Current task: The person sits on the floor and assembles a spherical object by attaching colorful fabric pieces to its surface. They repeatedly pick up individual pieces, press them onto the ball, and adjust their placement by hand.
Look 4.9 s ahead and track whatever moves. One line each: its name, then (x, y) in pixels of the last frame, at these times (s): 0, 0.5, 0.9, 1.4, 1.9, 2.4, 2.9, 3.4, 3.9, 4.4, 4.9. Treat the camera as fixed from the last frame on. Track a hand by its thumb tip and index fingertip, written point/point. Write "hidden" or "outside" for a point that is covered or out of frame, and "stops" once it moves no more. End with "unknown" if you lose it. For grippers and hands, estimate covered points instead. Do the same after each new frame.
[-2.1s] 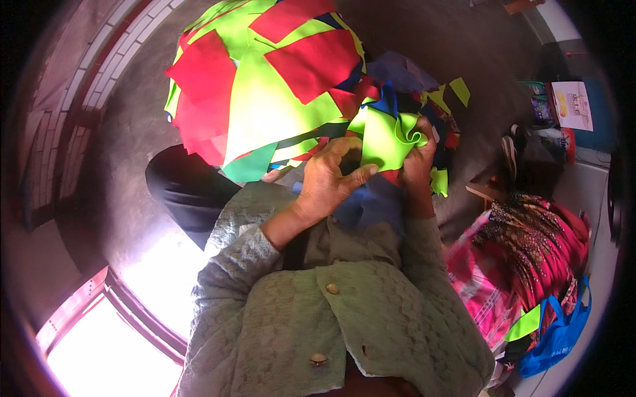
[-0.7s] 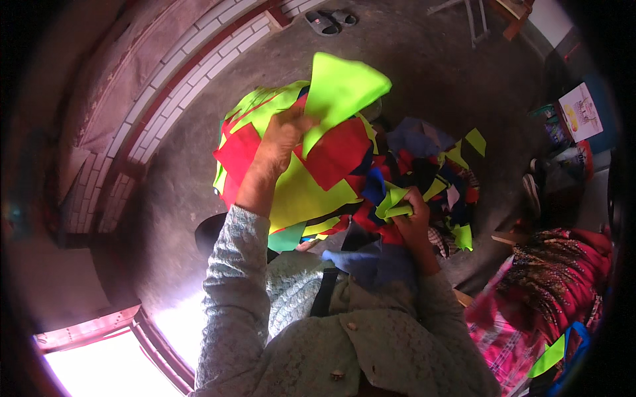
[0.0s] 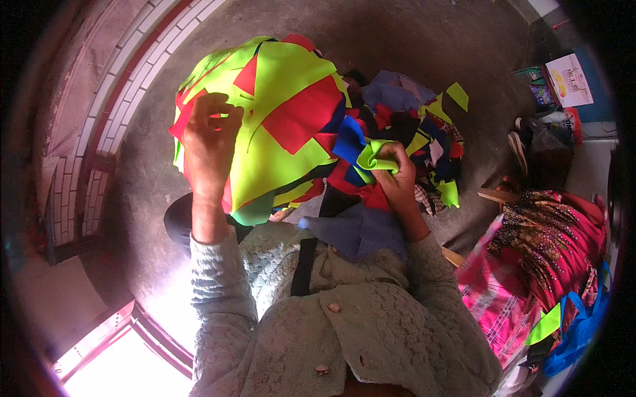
blue fabric piece: (349, 140) (367, 163) (359, 169) (258, 58) (248, 72) (245, 60) (238, 58) (233, 64) stops
neon green fabric piece: (376, 156) (392, 154) (402, 146) (374, 154) (370, 155) (372, 155) (370, 154) (377, 155) (373, 155) (344, 166) (176, 131)
left hand: (239, 111)/(231, 102) (351, 154)/(356, 130) (342, 165)/(343, 154) (205, 51)/(213, 40) (222, 77)/(214, 69) (215, 71)/(217, 33) (247, 90)/(238, 65) (367, 163)/(365, 139) (356, 151)/(346, 146) (312, 140)/(311, 144) (144, 134)/(150, 132)
right hand: (371, 163)/(380, 157) (390, 157)/(386, 150) (401, 151)/(398, 142) (387, 154)/(390, 147) (385, 154)/(386, 147) (386, 155)/(385, 147) (386, 152)/(384, 145) (384, 154)/(383, 146) (373, 161)/(380, 149) (381, 157)/(379, 155) (378, 155)/(376, 153)

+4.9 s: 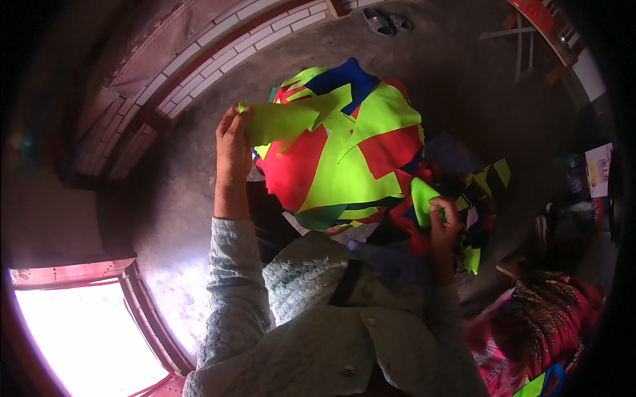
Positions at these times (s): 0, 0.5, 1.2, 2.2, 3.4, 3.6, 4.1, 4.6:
neon green fabric piece: (286, 119) (269, 108) (242, 31) (305, 136) stops
left hand: (248, 108)/(254, 108) (236, 89)/(247, 89) (203, 22)/(220, 14) (275, 179)/(265, 174) (317, 104)/(310, 99) (319, 80)/(307, 80) (318, 83)/(312, 80) (326, 86)/(322, 66)

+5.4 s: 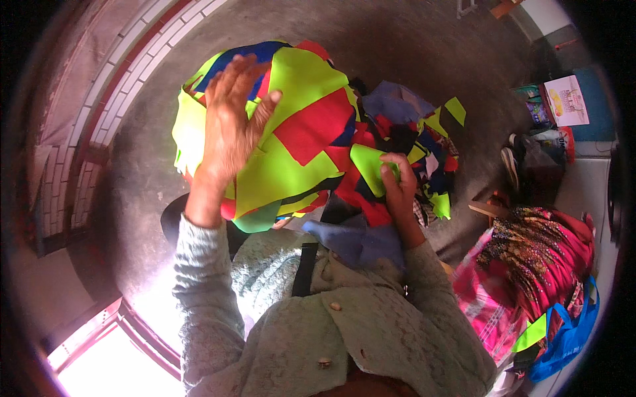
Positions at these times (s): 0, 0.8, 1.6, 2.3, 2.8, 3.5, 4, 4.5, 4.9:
neon green fabric piece: (371, 167) (414, 161) (392, 157) (386, 153) (451, 150) (403, 178) (394, 171) (390, 172) (388, 172)
blue fabric piece: hidden (382, 175) hidden hidden (417, 166) (349, 175) (236, 101) (237, 113) (237, 109)
left hand: (281, 96)/(265, 68) (358, 238)/(372, 212) (354, 222)/(356, 202) (354, 223)/(356, 204) (361, 223)/(358, 199) (350, 217)/(348, 208) (219, 112)/(215, 101) (224, 139)/(205, 123) (245, 150)/(239, 137)
right hand: (385, 168)/(384, 160) (433, 158)/(419, 143) (399, 152)/(387, 152) (389, 157)/(382, 148) (434, 154)/(424, 158) (413, 160)/(406, 172) (405, 163)/(398, 170) (401, 164)/(390, 168) (400, 169)/(387, 170)

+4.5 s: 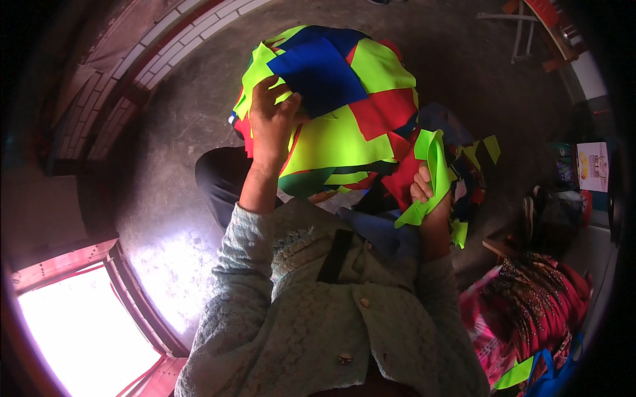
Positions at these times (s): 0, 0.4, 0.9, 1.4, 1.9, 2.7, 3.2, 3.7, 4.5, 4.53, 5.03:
neon green fabric piece: (433, 176) (432, 174) (424, 177) (420, 180) (406, 179) (307, 119) (299, 115) stops
blue fabric piece: (318, 76) (320, 73) (309, 60) stops
red fabric piece: (401, 177) (401, 177) (401, 177) (401, 177) (401, 177) (401, 177) (401, 177) (401, 177) (417, 169) (417, 168) (412, 170)
left hand: (298, 95)/(281, 78) (312, 114)/(311, 99) (390, 170)/(386, 155) (400, 182)/(400, 166) (401, 162)/(406, 153) (278, 131)/(276, 112) (274, 129)/(260, 108) (350, 122)/(345, 87) stops
right hand: (444, 171)/(434, 172) (443, 174)/(432, 172) (437, 168)/(418, 164) (436, 169)/(418, 151) (426, 171)/(412, 153) (425, 164)/(414, 149) (432, 166)/(420, 153) (490, 194)/(479, 170) (424, 176)/(433, 166) (427, 175)/(433, 167) (408, 166)/(423, 161)

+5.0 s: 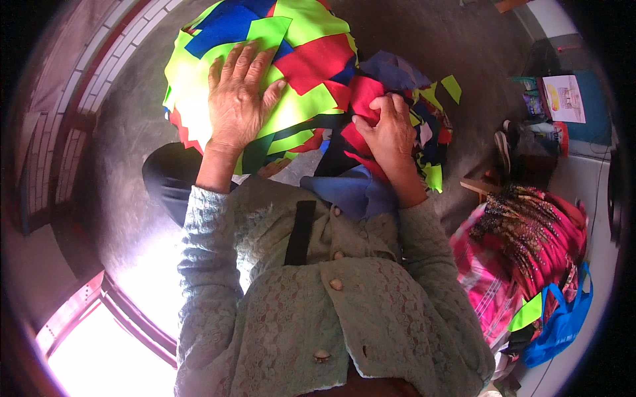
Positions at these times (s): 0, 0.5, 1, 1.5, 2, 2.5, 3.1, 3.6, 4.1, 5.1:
red fabric piece: (364, 119) (408, 109) (405, 110) (394, 114) (375, 129) (364, 133) (361, 121) (347, 126) (299, 61) (221, 25)
left hand: (285, 81)/(270, 49) (285, 81)/(270, 49) (380, 167)/(358, 120) (374, 159)/(365, 145) (349, 142)/(350, 143) (329, 130)/(335, 133) (325, 147)/(339, 141) (325, 153)/(331, 157) (248, 59)/(267, 52) (183, 60)/(178, 32)
right hand: (360, 117)/(375, 109) (431, 107)/(423, 96) (434, 107)/(423, 86) (424, 107)/(402, 86) (404, 111)/(390, 91) (409, 101)/(383, 91) (403, 84)/(394, 71) (392, 82)/(396, 72) (413, 20)/(406, 23) (313, 5)/(317, 11)

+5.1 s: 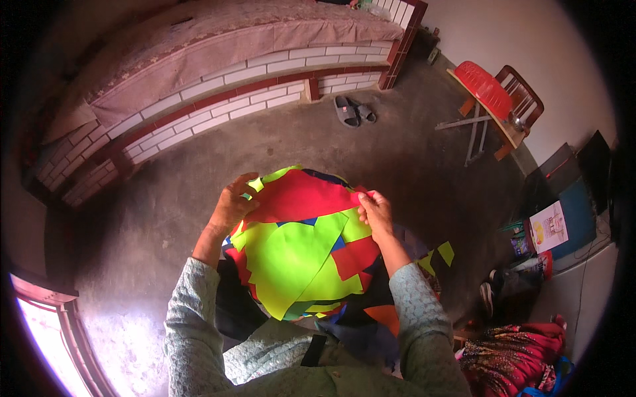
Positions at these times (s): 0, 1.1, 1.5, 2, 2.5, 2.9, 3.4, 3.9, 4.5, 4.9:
left hand: (255, 205)/(258, 177) (303, 229)/(298, 200) (304, 231)/(299, 201) (301, 228)/(298, 200) (325, 220)/(324, 193) (327, 219)/(322, 192) (328, 221)/(322, 194) stops
right hand: (359, 194)/(361, 199) (324, 227)/(329, 196) (326, 228)/(330, 197) (322, 224)/(327, 194) (321, 222)/(332, 191) stops

